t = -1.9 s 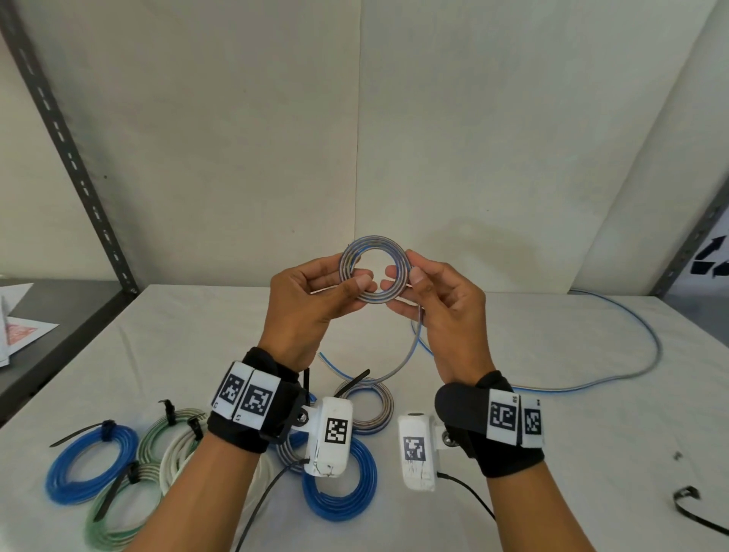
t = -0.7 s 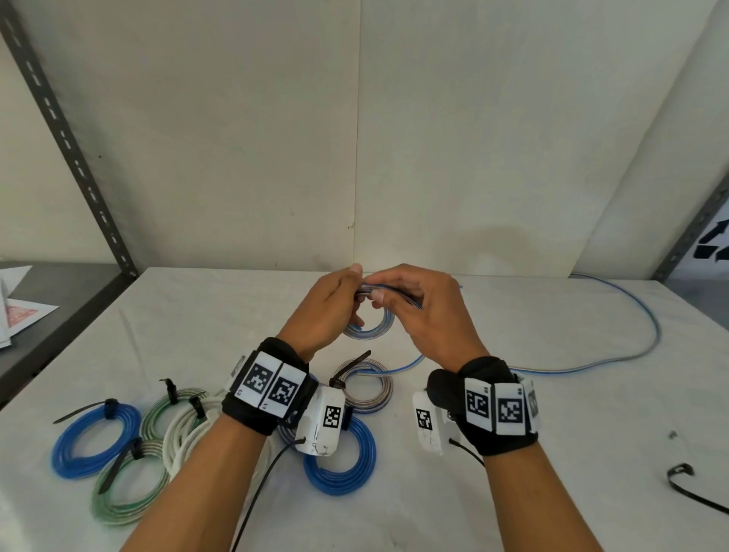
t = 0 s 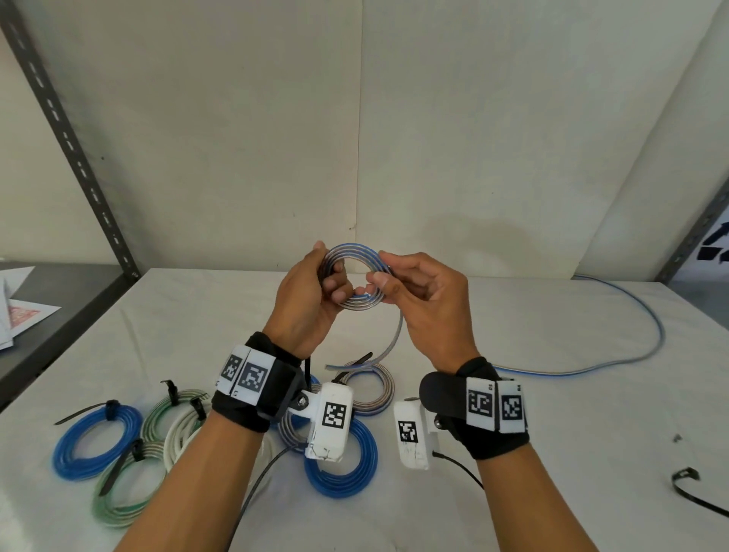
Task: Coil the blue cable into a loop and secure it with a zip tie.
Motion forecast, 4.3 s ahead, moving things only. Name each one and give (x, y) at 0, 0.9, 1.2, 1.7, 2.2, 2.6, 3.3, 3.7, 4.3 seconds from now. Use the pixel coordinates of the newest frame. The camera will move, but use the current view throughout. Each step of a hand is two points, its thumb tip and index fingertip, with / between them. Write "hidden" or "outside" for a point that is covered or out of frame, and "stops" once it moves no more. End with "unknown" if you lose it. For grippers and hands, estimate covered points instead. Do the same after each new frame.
blue and silver striped cable: (354, 277) (370, 326) (364, 275) (370, 254) (368, 311) (370, 329) (348, 283) (356, 305) (358, 312)
left hand: (321, 240)/(346, 269) (371, 311)/(372, 312) (348, 263)/(355, 264) (351, 248)/(361, 251) (352, 246)/(371, 286) (368, 277)/(361, 317) (320, 251)/(321, 276) (333, 250)/(358, 291) (342, 267)/(339, 284)
right hand: (379, 278)/(382, 257) (383, 309)/(375, 296) (399, 267)/(401, 262) (399, 260)/(409, 253) (386, 298)/(390, 287) (378, 308)/(378, 301) (367, 286)/(374, 267) (378, 296)/(378, 277) (378, 285)/(376, 280)

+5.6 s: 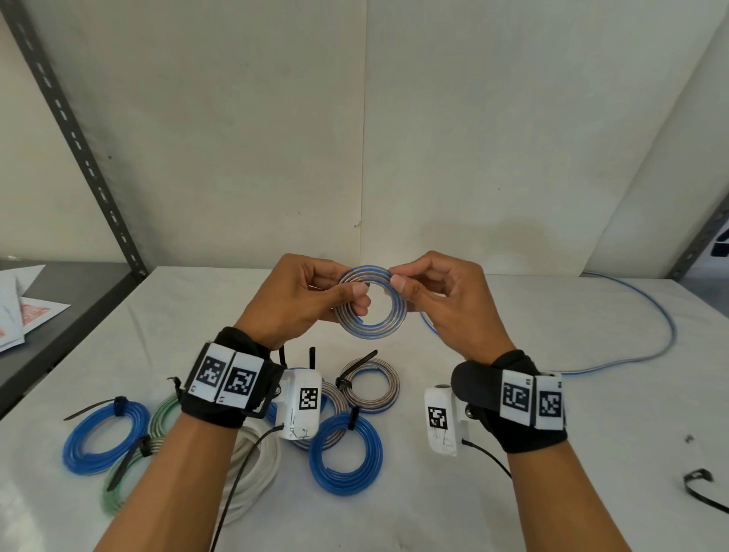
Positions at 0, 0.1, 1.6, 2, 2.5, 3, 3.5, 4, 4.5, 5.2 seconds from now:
blue and silver striped cable: (370, 302) (368, 304) (376, 313) (373, 314) (373, 307) (370, 323) (365, 315) (366, 311) (364, 317) (494, 327)
left hand: (359, 288)/(364, 290) (359, 291)/(363, 292) (366, 309)/(369, 296) (364, 308)/(367, 294) (363, 296)/(372, 283) (362, 312)/(372, 295) (358, 302)/(366, 288) (356, 278)/(366, 289) (363, 269)/(354, 287) (490, 284)/(493, 293)
right hand: (395, 282)/(395, 279) (395, 284)/(393, 282) (383, 294)/(390, 288) (386, 303)/(386, 286) (388, 295)/(394, 280) (383, 287)/(378, 288) (381, 281)/(382, 279) (373, 300)/(380, 282) (369, 306)/(377, 290) (504, 320)/(525, 303)

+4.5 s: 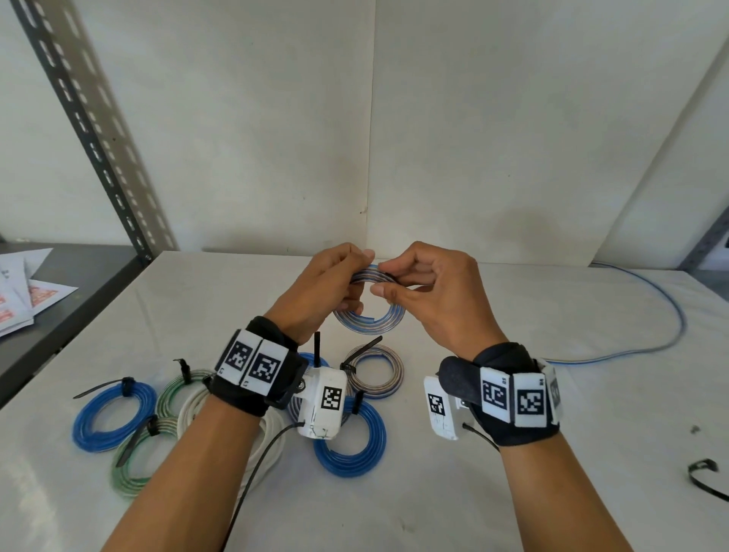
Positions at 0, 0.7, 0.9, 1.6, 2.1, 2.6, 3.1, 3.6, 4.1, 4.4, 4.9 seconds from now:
blue and silver striped cable: (370, 302) (502, 314) (586, 379) (593, 413) (465, 292) (421, 293) (412, 285) (411, 287) (410, 286) (412, 288) (427, 298)
black zip tie: (698, 484) (698, 484) (688, 470) (654, 426) (500, 286) (445, 269) (421, 277) (421, 278) (421, 278) (422, 280) (433, 287)
left hand: (370, 253)/(361, 271) (499, 270)/(503, 280) (598, 334)/(601, 347) (602, 362)/(598, 374) (446, 255)/(446, 259) (411, 260)/(423, 257) (408, 249)/(427, 251) (411, 253)/(430, 256) (408, 251)/(428, 254) (410, 254)/(429, 259) (430, 266)/(446, 279)
right hand: (375, 290)/(384, 275) (512, 307)/(535, 290) (623, 353)/(635, 351) (710, 472)/(726, 478) (510, 301)/(496, 295) (445, 270)/(432, 277) (440, 255)/(427, 259) (433, 264)/(427, 274) (433, 263)/(428, 271) (434, 262)/(430, 272) (456, 256)/(446, 257)

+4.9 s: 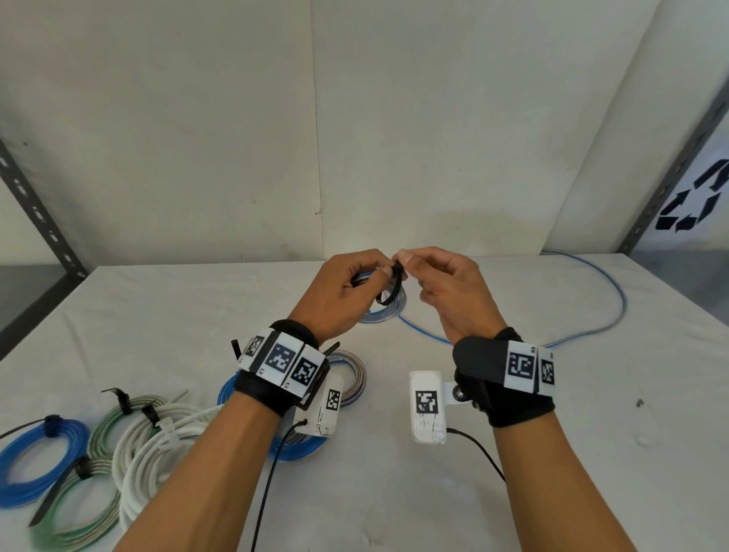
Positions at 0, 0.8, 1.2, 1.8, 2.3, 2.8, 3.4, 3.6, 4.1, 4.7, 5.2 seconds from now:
blue and silver striped cable: (380, 299) (366, 324) (361, 313) (356, 322) (358, 314) (366, 253) (269, 289) (224, 326) (265, 456) (273, 481) (273, 481)
black zip tie: (392, 286) (373, 285) (361, 269) (362, 276) (359, 269) (364, 215) (255, 227) (166, 318) (256, 413) (261, 448) (261, 448)
left hand: (382, 266)/(398, 278) (375, 267)/(366, 290) (356, 257)/(360, 250) (368, 266)/(370, 265) (367, 257)/(366, 260) (357, 198)/(360, 212) (244, 261)/(267, 275) (231, 328)/(240, 288) (238, 451)/(242, 419) (268, 322)/(291, 311) (430, 331)/(432, 304)
right hand: (408, 254)/(397, 256) (389, 264)/(378, 258) (385, 272)/(379, 270) (379, 278)/(382, 280) (382, 272)/(376, 270) (391, 256)/(385, 255) (261, 314)/(264, 296) (249, 331)/(256, 308) (280, 443)/(287, 418) (320, 333)/(342, 349) (455, 341)/(454, 339)

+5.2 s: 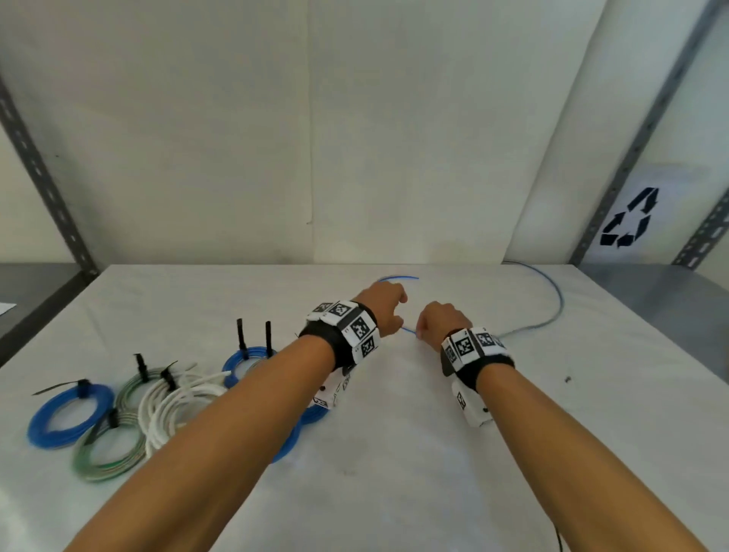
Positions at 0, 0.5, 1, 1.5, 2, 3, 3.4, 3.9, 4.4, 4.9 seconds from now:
thin blue cable: (515, 331) (424, 209) (364, 199) (331, 203) (360, 220) (318, 226) (320, 216) (322, 252) (312, 223) (320, 222)
left hand: (400, 317)/(403, 297) (418, 218)/(412, 226) (282, 185)/(301, 206) (281, 205)/(299, 197) (316, 229)/(328, 233) (300, 214)/(306, 210) (292, 198)/(306, 205) (302, 209)/(307, 219) (273, 198)/(276, 205) (282, 205)/(292, 207)
right hand: (422, 329)/(422, 328) (447, 212)/(437, 210) (400, 232)/(398, 244) (358, 228)/(357, 209) (337, 230)/(333, 207) (342, 223)/(337, 216) (333, 219)/(336, 212) (323, 230)/(315, 225) (323, 225)/(336, 210) (331, 230)/(336, 214)

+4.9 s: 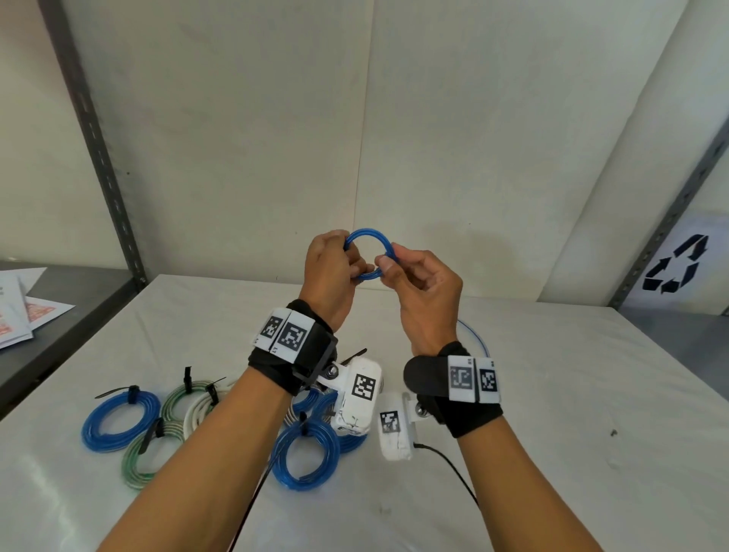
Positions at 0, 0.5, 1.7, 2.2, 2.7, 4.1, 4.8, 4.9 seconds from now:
thin blue cable: (369, 254) (371, 295) (366, 277) (371, 291) (371, 263) (372, 275) (380, 296) (379, 295)
left hand: (337, 236)/(348, 240) (364, 254)/(370, 263) (343, 234)/(358, 260) (362, 251)/(363, 281) (341, 226)/(352, 256) (340, 250)/(351, 247) (376, 282)/(381, 283) (377, 280)/(380, 281)
right hand: (384, 264)/(390, 249) (380, 281)/(381, 263) (382, 270)/(382, 262) (381, 270)/(372, 263) (402, 254)/(393, 251) (399, 268)/(400, 265) (398, 279)/(394, 272) (397, 279)/(393, 272)

